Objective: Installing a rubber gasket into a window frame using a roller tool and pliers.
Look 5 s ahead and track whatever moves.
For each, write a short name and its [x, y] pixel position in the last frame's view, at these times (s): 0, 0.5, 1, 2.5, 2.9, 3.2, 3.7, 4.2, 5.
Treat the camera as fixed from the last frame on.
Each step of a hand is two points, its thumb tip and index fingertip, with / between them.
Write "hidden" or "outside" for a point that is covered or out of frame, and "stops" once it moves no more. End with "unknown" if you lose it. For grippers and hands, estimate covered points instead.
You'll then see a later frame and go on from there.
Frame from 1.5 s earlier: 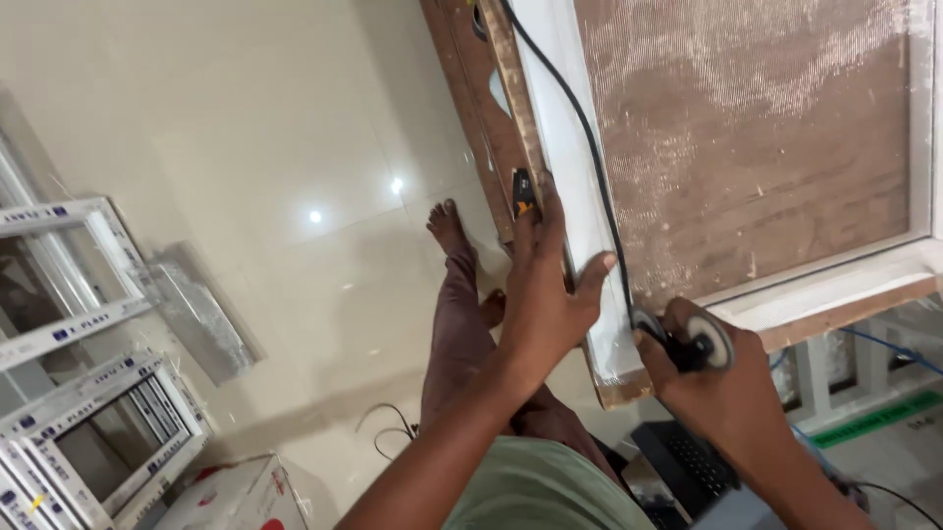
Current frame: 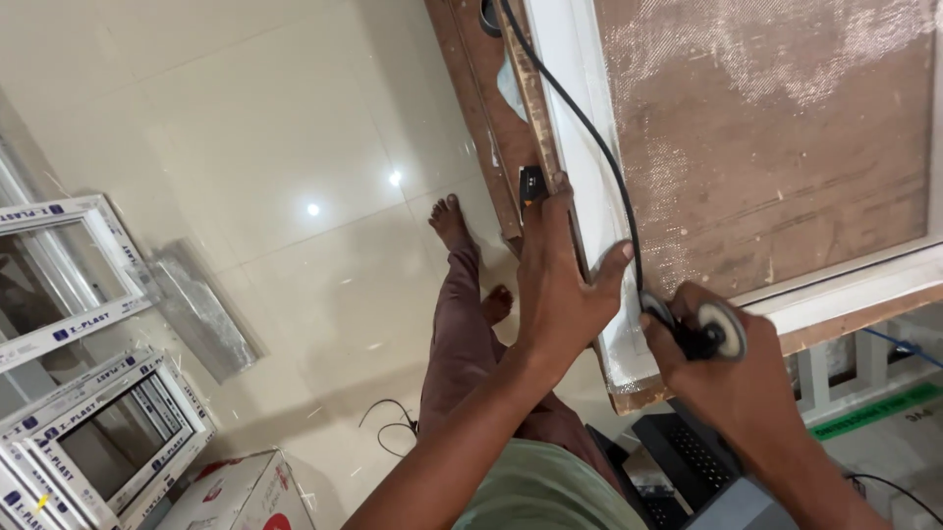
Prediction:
right hand: [649, 325]/[680, 341] [643, 306]/[678, 325] [656, 326]/[682, 342] [644, 312]/[676, 315] [639, 340]/[663, 310] [632, 367]/[644, 337] [643, 347]/[664, 323] [646, 307]/[668, 295] [640, 295]/[668, 307]

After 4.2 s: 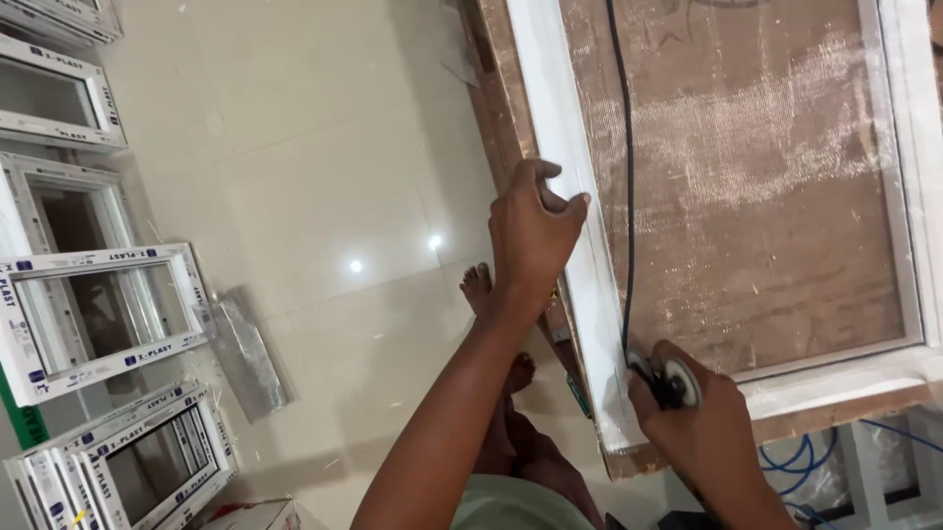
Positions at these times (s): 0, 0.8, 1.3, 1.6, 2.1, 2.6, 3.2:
left hand: [587, 202]/[558, 178] [575, 200]/[552, 163] [610, 304]/[557, 281] [602, 306]/[564, 284] [601, 312]/[565, 285] stops
right hand: [630, 379]/[651, 370] [624, 368]/[649, 381] [626, 370]/[654, 387] [627, 370]/[660, 389] [627, 365]/[664, 387] [628, 365]/[660, 385] [623, 356]/[658, 378]

